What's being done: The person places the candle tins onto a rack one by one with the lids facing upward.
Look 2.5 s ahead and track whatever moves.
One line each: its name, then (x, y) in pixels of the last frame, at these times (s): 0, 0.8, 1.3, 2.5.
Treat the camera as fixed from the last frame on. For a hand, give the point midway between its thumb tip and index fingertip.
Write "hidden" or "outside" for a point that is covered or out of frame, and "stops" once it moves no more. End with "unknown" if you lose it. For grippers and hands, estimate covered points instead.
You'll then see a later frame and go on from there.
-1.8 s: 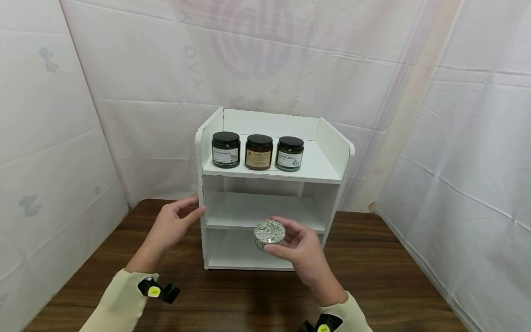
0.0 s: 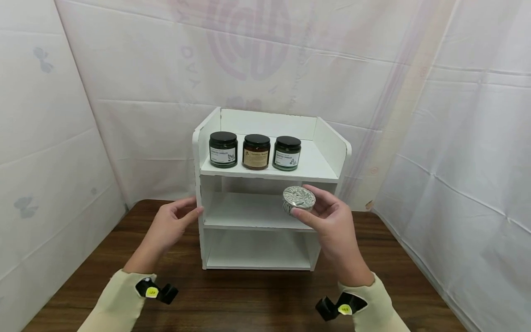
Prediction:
silver patterned candle tin: (299, 199) (314, 174) (316, 167) (313, 159)
right hand: (292, 199) (307, 173) (309, 164) (307, 158)

